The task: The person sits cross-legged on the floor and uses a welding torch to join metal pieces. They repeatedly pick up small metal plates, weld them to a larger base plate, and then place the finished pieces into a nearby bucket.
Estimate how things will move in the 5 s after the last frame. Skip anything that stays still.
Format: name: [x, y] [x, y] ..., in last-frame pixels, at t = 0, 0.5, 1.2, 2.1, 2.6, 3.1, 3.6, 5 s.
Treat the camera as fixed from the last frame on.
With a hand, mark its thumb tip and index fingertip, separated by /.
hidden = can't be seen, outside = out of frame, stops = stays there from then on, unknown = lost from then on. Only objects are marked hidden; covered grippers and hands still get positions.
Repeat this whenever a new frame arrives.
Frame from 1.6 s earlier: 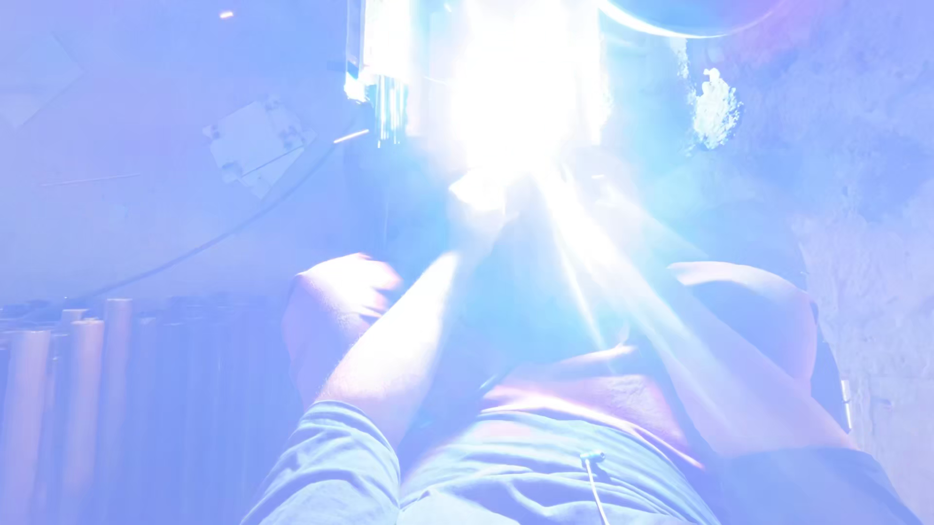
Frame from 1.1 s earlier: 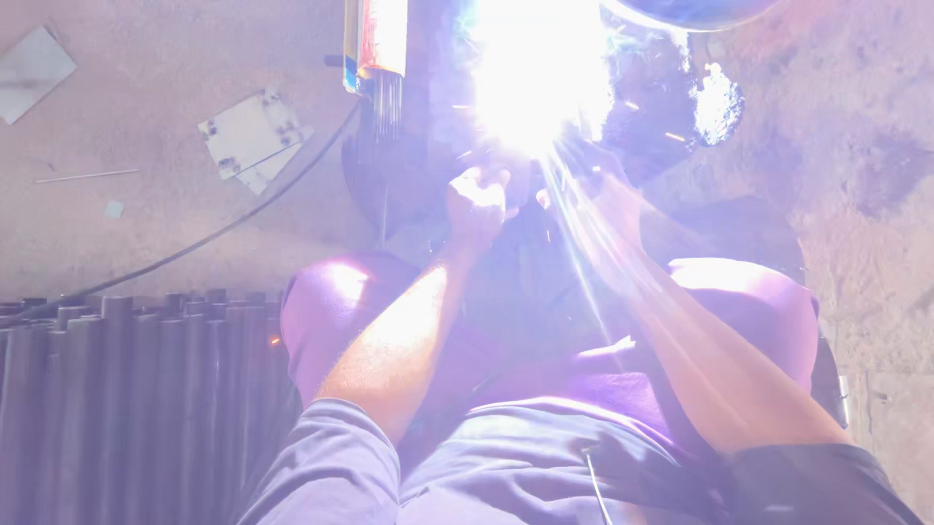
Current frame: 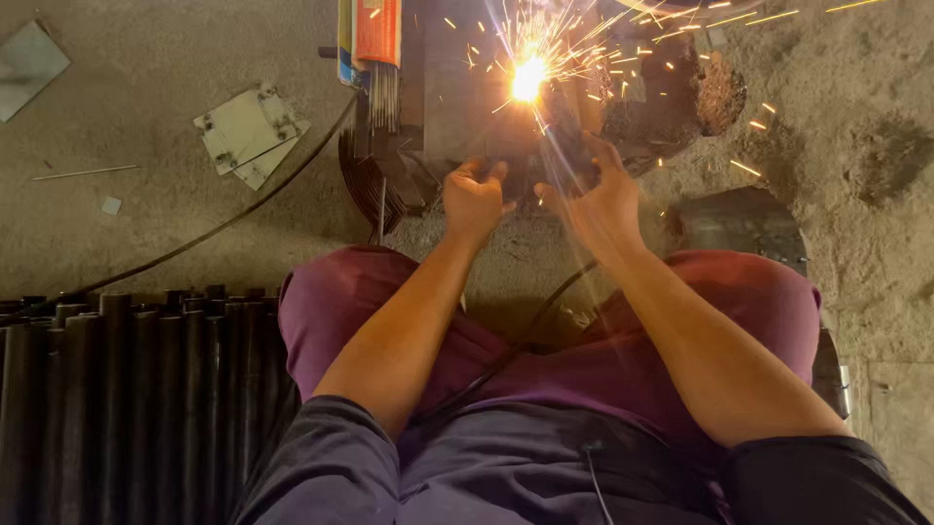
black welding electrode holder: [566, 139] [567, 141] [567, 144] [564, 149] [628, 120] [521, 205] [500, 219] [513, 214]
flat rectangular metal strip: [506, 140] [507, 142] [507, 144] [502, 150] [504, 151] [526, 144] stops
left hand: [502, 165]/[501, 162] [503, 164]/[500, 160] [501, 165]/[492, 162] [497, 170]/[493, 167] [500, 174]/[502, 184] [515, 207]/[513, 203] [525, 217]/[527, 201] [525, 211]/[532, 202]
right hand: [543, 195]/[583, 145] [544, 196]/[583, 150] [543, 190]/[577, 134] [541, 191]/[572, 143] [628, 149]/[615, 135] [537, 258]/[521, 224] [511, 259]/[494, 228] [515, 245]/[497, 221]

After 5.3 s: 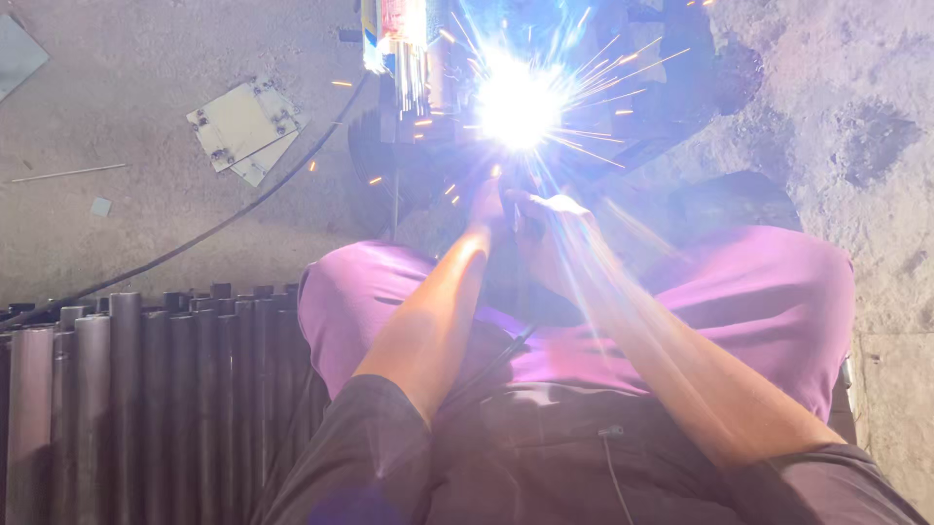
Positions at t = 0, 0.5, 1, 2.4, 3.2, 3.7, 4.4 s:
black welding electrode holder: [525, 190] [526, 183] hidden [726, 95] [746, 152] [735, 129] [685, 174]
long gray welding rod: hidden hidden hidden hidden hidden [377, 86] [428, 243]
left hand: [520, 194]/[526, 187] [520, 186]/[530, 185] [516, 196]/[522, 190] [494, 196]/[477, 193] [379, 111]/[368, 120] [375, 128]/[363, 131] [372, 180]/[354, 148]
right hand: [528, 222]/[511, 197] [527, 221]/[512, 192] [524, 216]/[511, 191] [749, 132]/[746, 95] [720, 167]/[764, 148] [700, 158]/[721, 156] [662, 185]/[674, 160]

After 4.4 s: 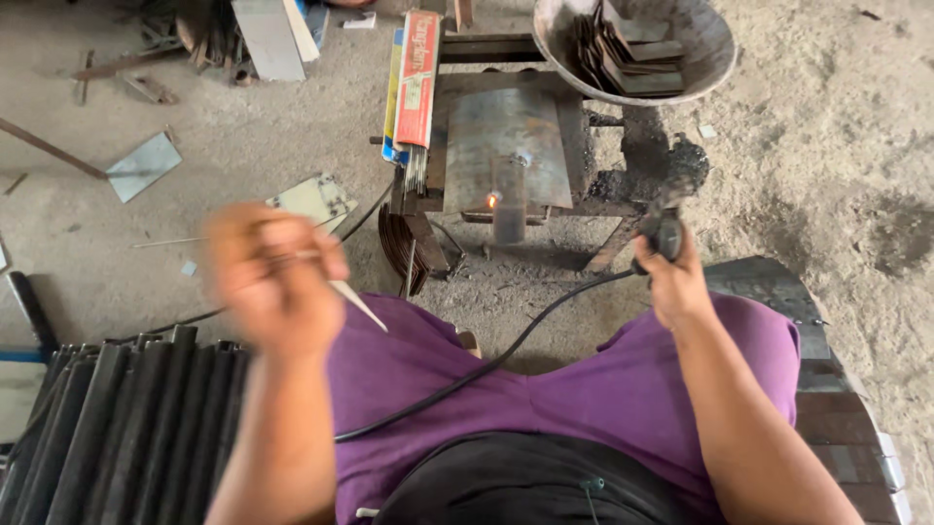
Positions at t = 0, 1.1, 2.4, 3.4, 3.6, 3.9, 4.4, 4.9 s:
black welding electrode holder: [664, 229] [628, 243] [692, 254] [648, 304] [629, 308] [620, 327] [705, 293] [707, 284]
long gray welding rod: [333, 280] [499, 267] [575, 162] [562, 224] [551, 230] [548, 252] [613, 205] [603, 207]
left hand: [278, 237]/[281, 220] [517, 265]/[530, 252] [482, 243]/[476, 244] [495, 252]/[482, 273] [496, 251]/[478, 280] stops
right hand: [640, 241]/[654, 218] [606, 257]/[633, 237] [648, 271]/[688, 255] [614, 328]/[656, 268] [609, 330]/[646, 274] [607, 353]/[630, 295] [670, 311]/[704, 270] [668, 304]/[696, 273]

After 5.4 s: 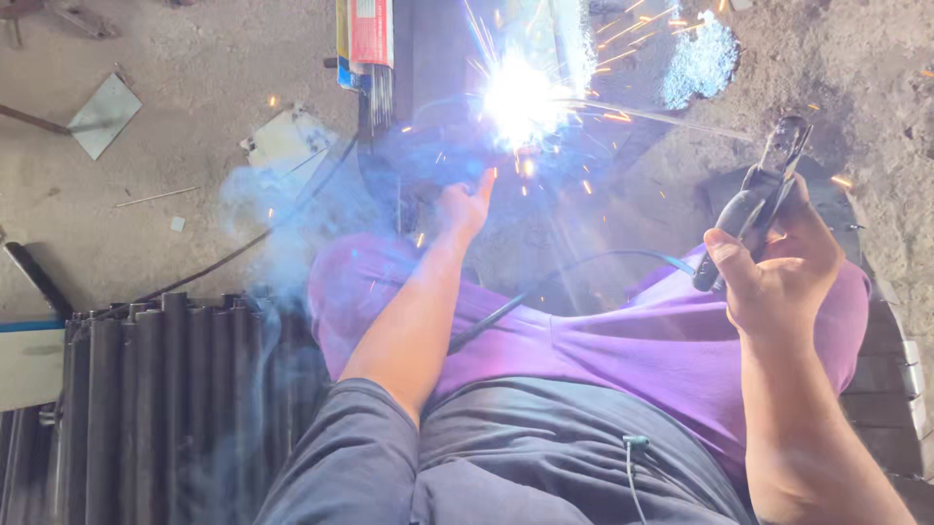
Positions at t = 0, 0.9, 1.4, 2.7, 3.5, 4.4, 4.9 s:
left hand: [491, 175]/[473, 193] [494, 176]/[475, 210] [486, 189]/[485, 180] [490, 177]/[472, 199] [494, 177]/[473, 210] stops
right hand: [714, 231]/[739, 214] [732, 214]/[759, 178] [730, 222]/[747, 190] [728, 229]/[745, 208] [726, 217]/[761, 165] [730, 219]/[754, 177] [730, 226]/[765, 173]

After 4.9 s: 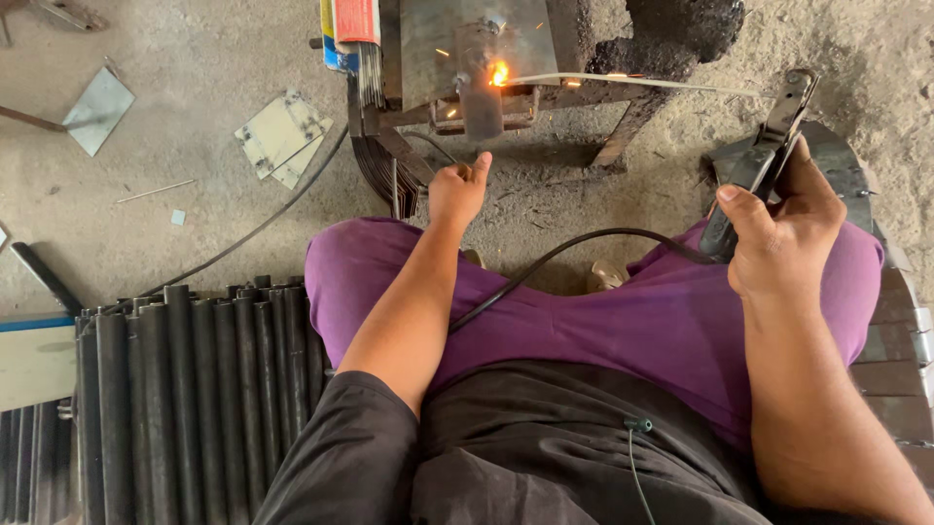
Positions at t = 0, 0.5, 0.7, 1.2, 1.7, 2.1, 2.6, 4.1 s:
black welding electrode holder: [760, 163] [756, 153] [761, 150] [790, 153] [700, 176] [418, 261] [382, 247] [386, 242]
long gray welding rod: [642, 80] [639, 74] [638, 69] [683, 55] [630, 24] [376, 137] [355, 162] [356, 157]
left hand: [488, 158]/[469, 194] [483, 166]/[472, 159] [493, 152]/[476, 180] [506, 148]/[483, 167] [510, 152]/[519, 151] [541, 159]/[546, 168] [575, 174]/[572, 156] [584, 171]/[579, 143]
right hand: [725, 191]/[762, 132] [722, 182]/[738, 164] [730, 186]/[747, 155] [759, 175]/[775, 147] [674, 229]/[713, 141] [442, 293]/[429, 258] [411, 273]/[390, 238] [415, 269]/[389, 233]

